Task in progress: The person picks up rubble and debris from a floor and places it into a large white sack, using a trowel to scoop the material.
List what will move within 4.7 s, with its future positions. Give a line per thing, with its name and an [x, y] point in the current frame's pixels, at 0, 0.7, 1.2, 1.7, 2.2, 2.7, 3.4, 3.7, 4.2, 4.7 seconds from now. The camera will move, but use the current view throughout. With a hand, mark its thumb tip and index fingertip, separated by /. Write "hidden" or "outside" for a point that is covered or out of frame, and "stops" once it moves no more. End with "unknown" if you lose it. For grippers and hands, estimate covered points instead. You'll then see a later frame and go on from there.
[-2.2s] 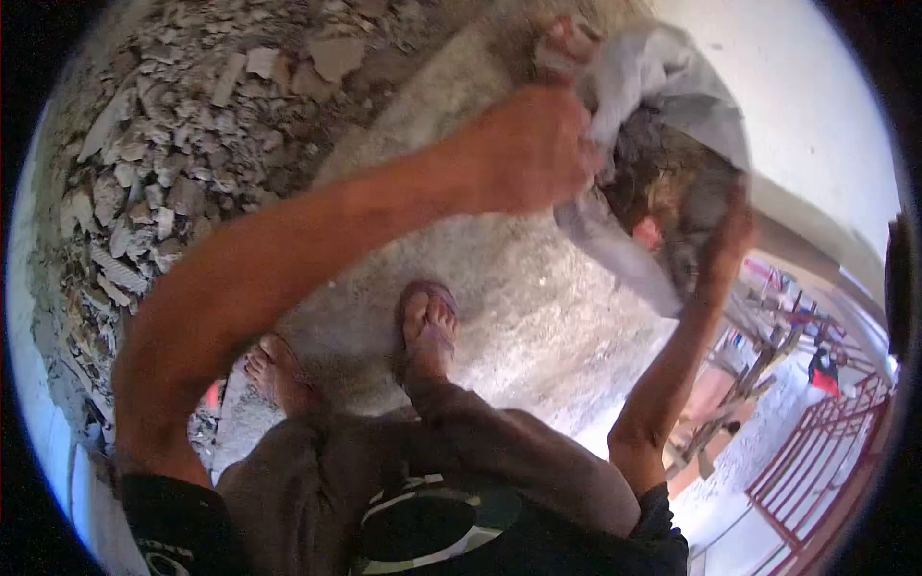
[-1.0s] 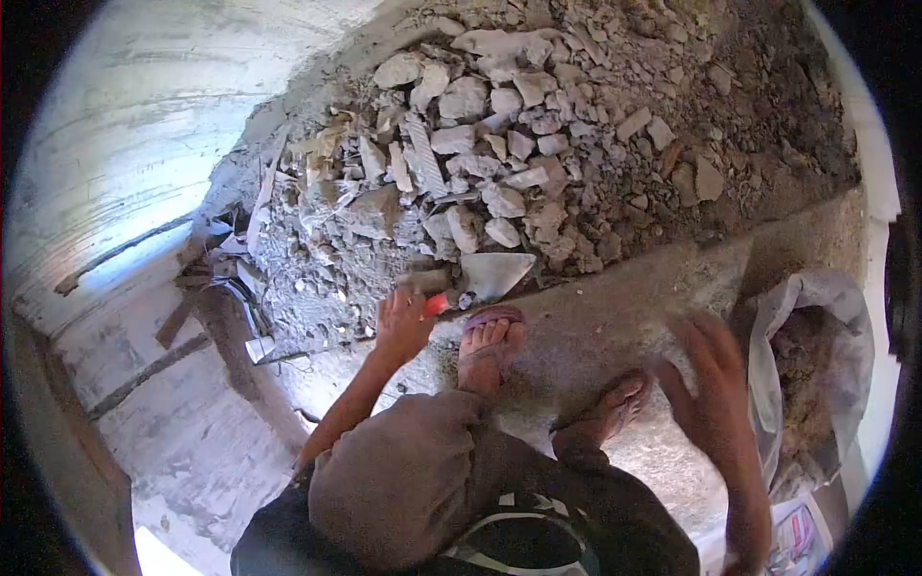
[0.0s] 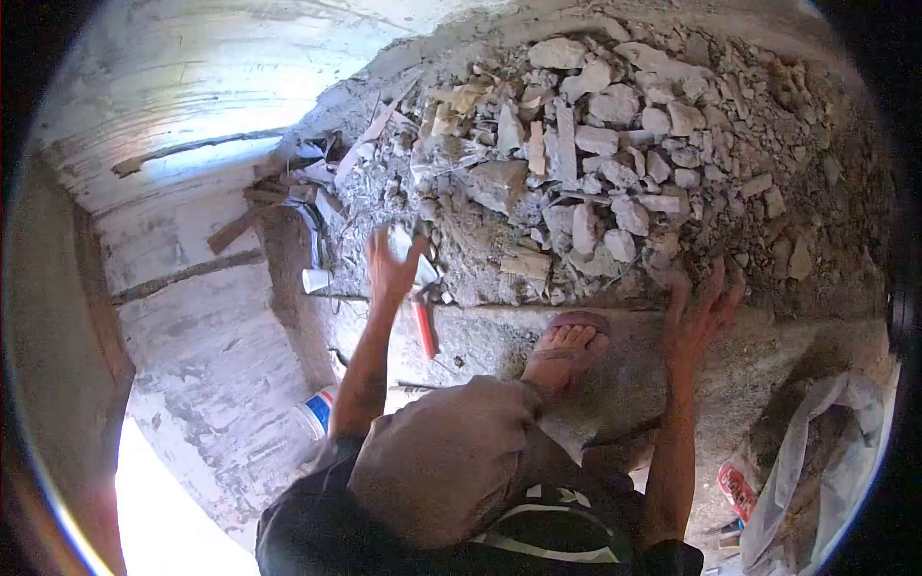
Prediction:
bunch of pale beige rubble pieces: hidden [481, 158] [604, 228] [612, 238] [616, 248] [615, 273] [605, 268] [609, 266] hidden [795, 511]
left hand: [424, 242]/[390, 222] [465, 181]/[465, 167] [590, 196]/[593, 166] [606, 214]/[600, 172] [606, 234]/[599, 176] [617, 253]/[612, 193] [607, 250]/[614, 205] [593, 226]/[596, 200] unknown
right hand: [676, 279]/[719, 257] [682, 281]/[714, 265] [655, 249]/[704, 224] [624, 218]/[687, 202] [609, 247]/[678, 220] [606, 273]/[673, 235] [605, 279]/[667, 242] [620, 298]/[658, 250] unknown

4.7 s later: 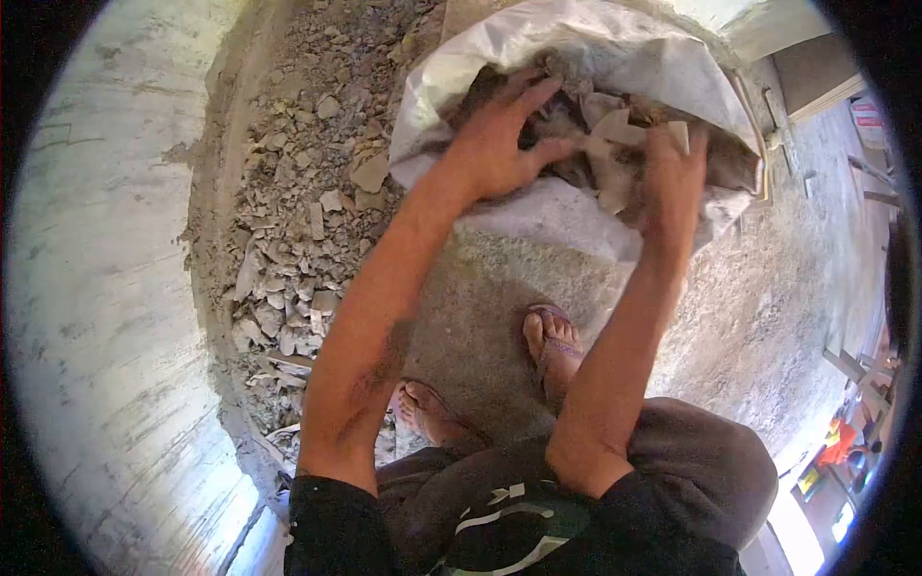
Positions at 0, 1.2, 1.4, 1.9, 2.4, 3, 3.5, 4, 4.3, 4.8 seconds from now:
handful of grey concrete chunks: hidden hidden hidden [294, 334] [294, 334] [289, 332] [300, 341] [298, 341] [308, 331] [461, 188]
handful of grey rubble fragments: hidden hidden hidden [309, 410] [294, 391] [295, 371] [303, 372] [306, 370] [312, 368] [316, 358]
left hand: [567, 149]/[558, 73] [293, 273]/[280, 248] [287, 380]/[272, 374] [320, 419]/[288, 411] [303, 397]/[286, 389] [310, 380]/[282, 361] [313, 383]/[286, 356] [313, 382]/[286, 351] [310, 381]/[298, 367] [334, 380]/[308, 359]
right hand: [650, 123]/[676, 110] [333, 207]/[346, 183] [314, 271]/[322, 250] [315, 349]/[281, 324] [309, 341]/[290, 332] [301, 344]/[284, 339] [317, 350]/[288, 349] [318, 346]/[287, 345] [323, 363]/[303, 340] [484, 214]/[436, 150]

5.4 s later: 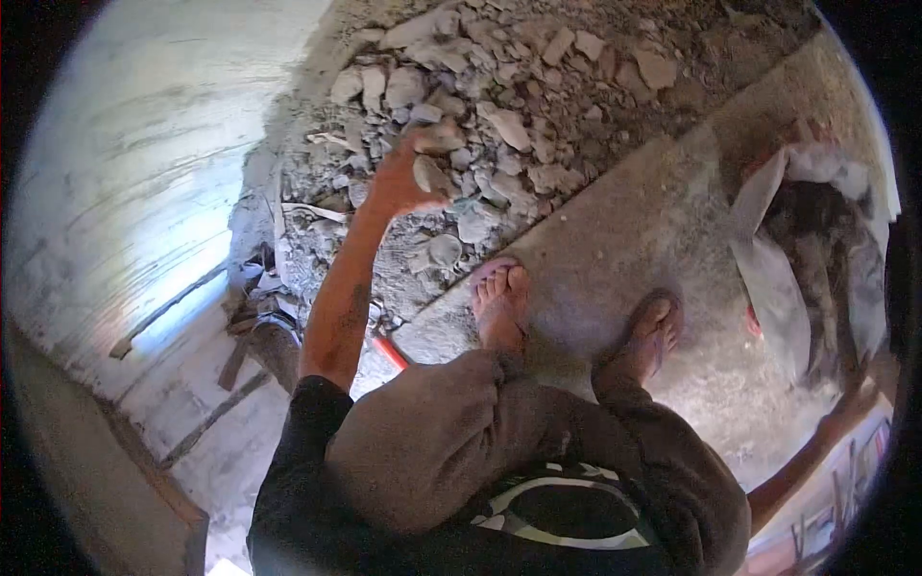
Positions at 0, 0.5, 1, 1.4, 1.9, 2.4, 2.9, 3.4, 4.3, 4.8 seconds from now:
large white sack: [810, 259] [821, 269] [840, 282] [816, 248] [816, 258] [816, 258] [816, 258] [811, 254] [816, 275] [811, 250]
handful of grey rubble fragments: [432, 161] [439, 165] [445, 182] [435, 172] [439, 164] [443, 192] [451, 197] [453, 194] [445, 166] [737, 177]
left hand: [447, 198]/[417, 131] [444, 206]/[424, 138] [447, 233]/[433, 148] [445, 214]/[435, 141] [451, 206]/[446, 136] [451, 229]/[435, 158] [462, 227]/[458, 177] [468, 226]/[447, 162] [450, 207]/[427, 151] [734, 208]/[727, 114]
right hand: [842, 352]/[865, 338] [845, 410]/[859, 396] unknown

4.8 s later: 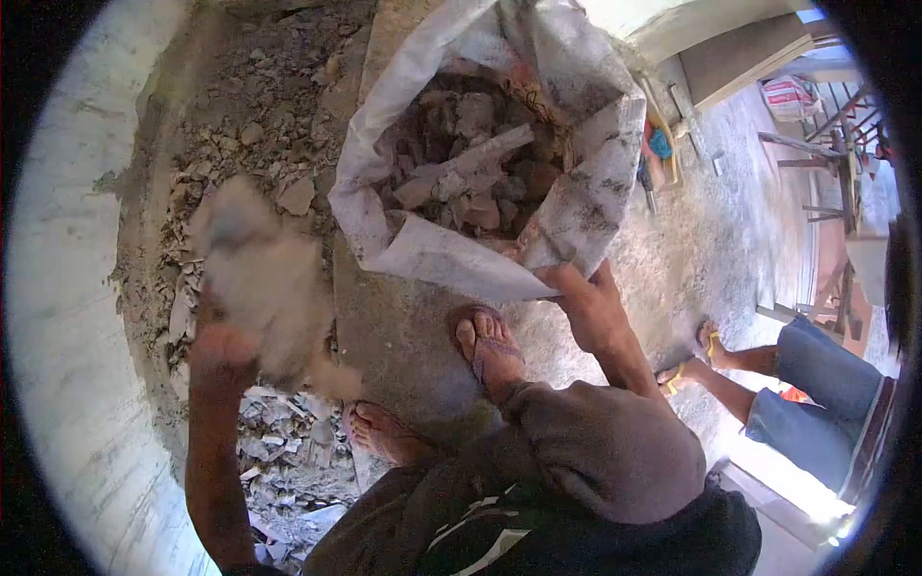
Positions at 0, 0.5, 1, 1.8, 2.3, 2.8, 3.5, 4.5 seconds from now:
large white sack: [490, 151] [506, 152] [492, 142] [517, 134] stops
trowel with red handle: [326, 517] [326, 517] [326, 517] [326, 517] [326, 517] [326, 517] [152, 291] [161, 379]
handful of grey rubble fragments: [267, 285] [474, 160] hidden hidden hidden hidden hidden hidden
left hand: [265, 313]/[252, 250] [468, 223]/[460, 178] [395, 184]/[383, 184] [271, 325]/[270, 315] [311, 507]/[302, 516] [370, 517]/[367, 521] [166, 316]/[159, 322] [182, 394]/[178, 402]
right hand: [549, 269]/[547, 241] [565, 262]/[556, 241] [572, 312]/[557, 294] [675, 197]/[643, 190] [481, 311]/[478, 306] [452, 310]/[457, 305] [339, 255]/[332, 216] [354, 239]/[347, 211]

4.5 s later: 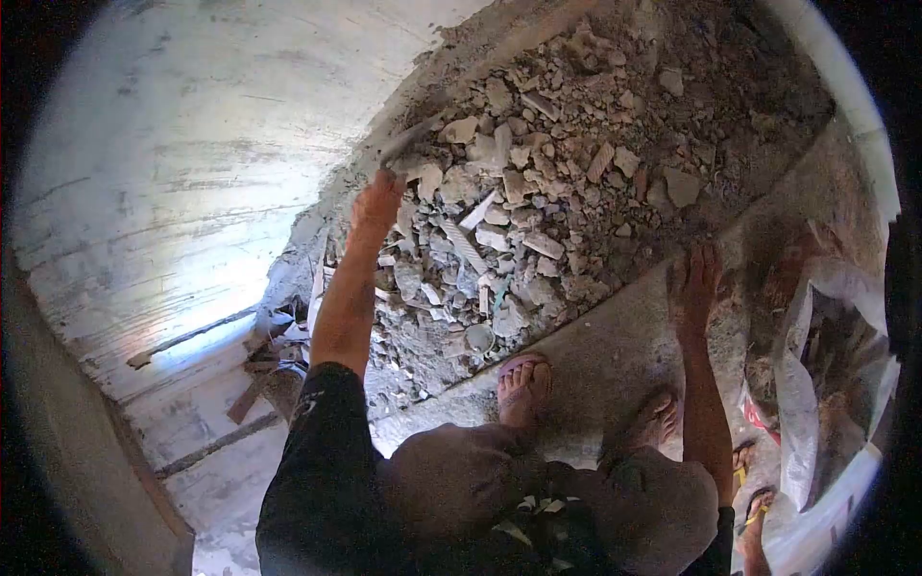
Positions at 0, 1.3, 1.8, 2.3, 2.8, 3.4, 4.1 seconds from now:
large white sack: [818, 367] [818, 367] [818, 367] [818, 367] [818, 367] [818, 367] [829, 384]
trowel with red handle: [398, 153] [472, 354] stops
handful of broken plaster chunks: hidden [400, 256] [462, 155] [458, 177] [480, 183] [441, 203] hidden
left hand: [404, 184]/[389, 184] [418, 266]/[400, 234] [474, 203]/[487, 142] [472, 216]/[480, 155] [490, 189]/[479, 174] [458, 178]/[448, 176] unknown
right hand: [683, 266]/[700, 244] [680, 266]/[703, 245] [682, 269]/[699, 250] [682, 267]/[700, 244] [677, 266]/[697, 247] [665, 328]/[690, 302] [662, 360]/[680, 333]

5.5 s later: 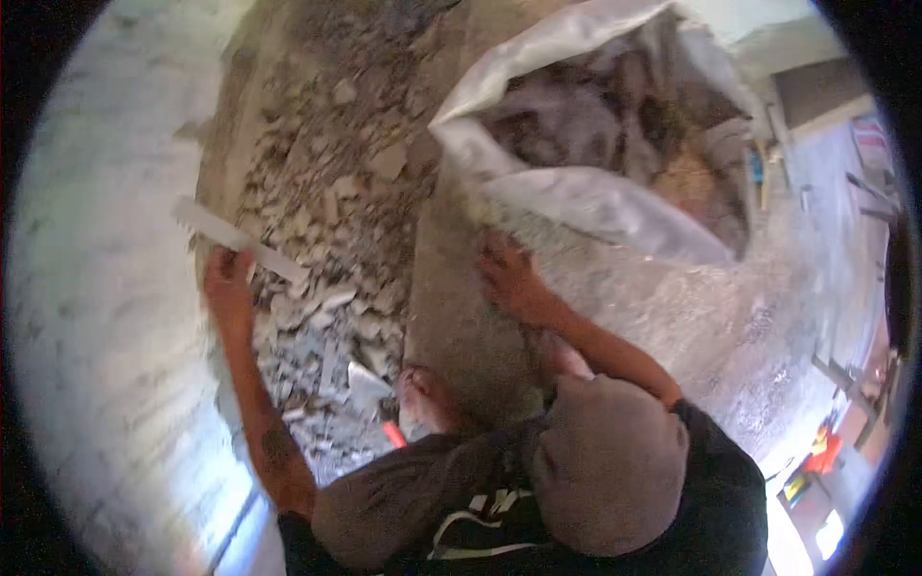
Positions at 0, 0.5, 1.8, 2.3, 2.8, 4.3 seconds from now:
trowel with red handle: [377, 403] [377, 403] [370, 405] [387, 133] [343, 232] [275, 361]
long narrow white strip: [239, 240] [750, 99] [598, 118] stops
left hand: [248, 254]/[244, 245] [675, 93]/[692, 81] [393, 417]/[389, 412] [392, 143]/[384, 161] [339, 265]/[343, 268] [314, 359]/[302, 355]
right hand: [492, 288]/[486, 257] [726, 287]/[752, 230] [471, 253]/[463, 220] [486, 254]/[471, 221] [519, 307]/[518, 275] [526, 293]/[525, 265]

